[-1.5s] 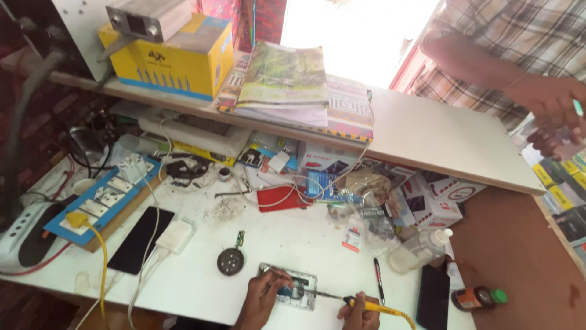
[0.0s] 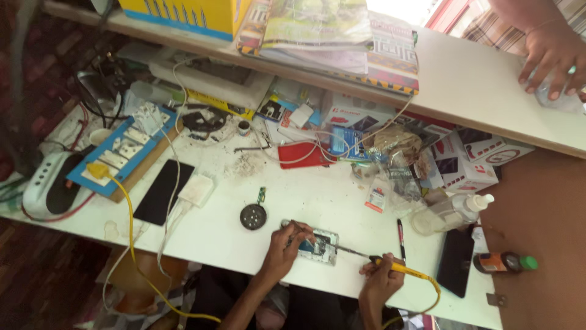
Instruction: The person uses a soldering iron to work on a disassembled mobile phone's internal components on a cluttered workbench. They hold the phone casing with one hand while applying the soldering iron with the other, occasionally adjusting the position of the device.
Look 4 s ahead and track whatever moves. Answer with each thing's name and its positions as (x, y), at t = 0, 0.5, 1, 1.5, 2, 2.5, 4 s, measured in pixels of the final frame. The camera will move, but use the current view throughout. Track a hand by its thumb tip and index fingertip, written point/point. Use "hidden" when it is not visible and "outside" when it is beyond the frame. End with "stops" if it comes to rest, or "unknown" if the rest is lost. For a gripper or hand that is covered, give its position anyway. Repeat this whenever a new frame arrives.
left hand: (304, 233)/(308, 233) (304, 235)/(309, 236) (307, 233)/(310, 233) (306, 233)/(316, 237) (307, 233)/(314, 239) (313, 238)/(317, 244) (305, 233)/(310, 241)

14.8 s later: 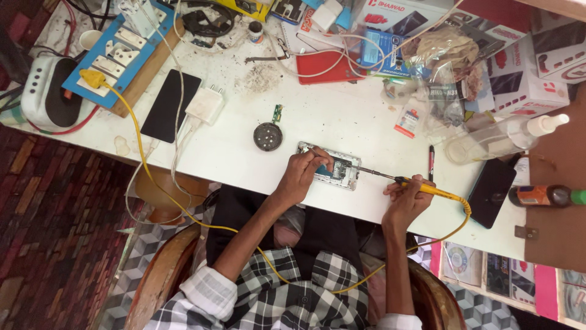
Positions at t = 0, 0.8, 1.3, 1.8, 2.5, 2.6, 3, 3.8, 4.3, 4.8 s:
right hand: (419, 176)/(413, 180) (419, 178)/(415, 183) (420, 178)/(415, 182) (420, 179)/(416, 185) (418, 177)/(412, 182) (417, 175)/(412, 180) (431, 173)/(421, 172) (420, 175)/(412, 181) stops

